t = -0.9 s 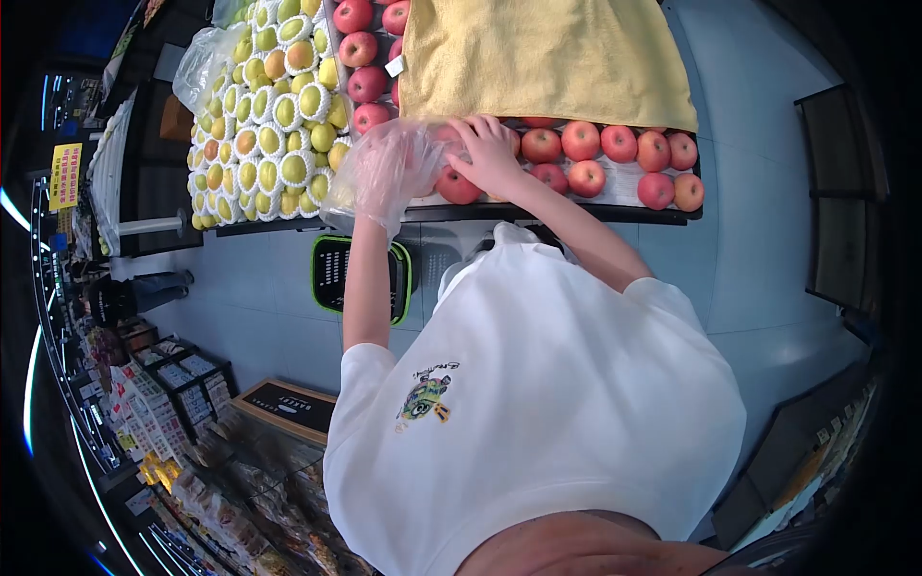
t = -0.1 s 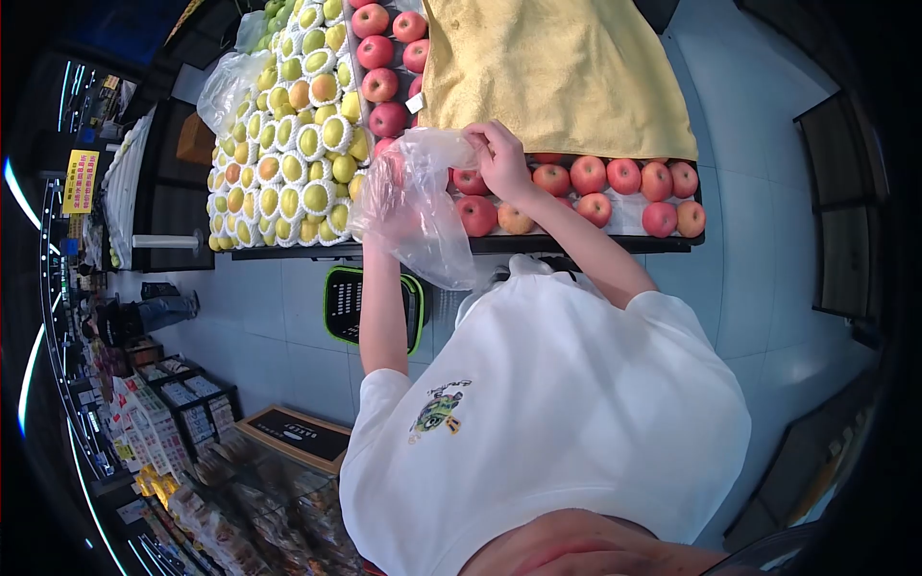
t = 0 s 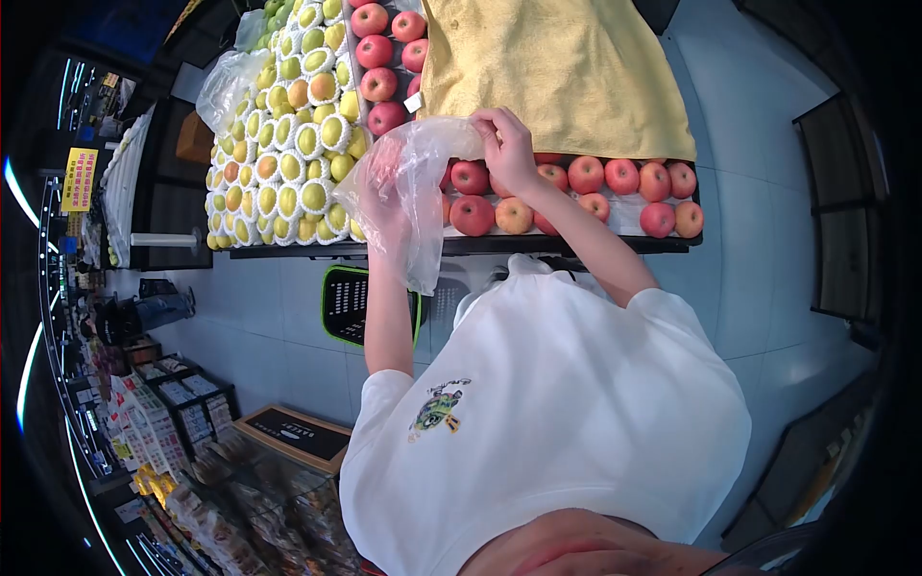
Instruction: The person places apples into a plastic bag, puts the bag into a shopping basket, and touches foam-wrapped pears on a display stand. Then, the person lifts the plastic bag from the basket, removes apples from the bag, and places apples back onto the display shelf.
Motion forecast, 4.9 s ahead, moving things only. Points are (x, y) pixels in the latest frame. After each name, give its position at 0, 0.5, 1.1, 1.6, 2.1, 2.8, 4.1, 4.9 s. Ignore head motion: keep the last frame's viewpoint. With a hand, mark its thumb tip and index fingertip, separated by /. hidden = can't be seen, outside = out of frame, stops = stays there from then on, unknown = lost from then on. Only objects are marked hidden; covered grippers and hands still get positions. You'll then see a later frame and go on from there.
clear plastic bag: (405, 194) (466, 83) (472, 129) stops
red apple: (392, 161) (382, 198) (492, 187) (628, 212) stops
left hand: (426, 183)/(402, 150) (339, 202)/(378, 172) (475, 178)/(490, 162) (606, 216)/(598, 186) (600, 231)/(605, 195) (600, 231)/(604, 192) (636, 238)/(633, 197) (643, 235)/(629, 195)
right hand: (476, 123)/(474, 117) (554, 66)/(553, 67) (529, 197)/(538, 137) (623, 231)/(646, 195) (629, 234)/(638, 202) (621, 235)/(637, 201) (655, 233)/(669, 207) (655, 232)/(666, 207)

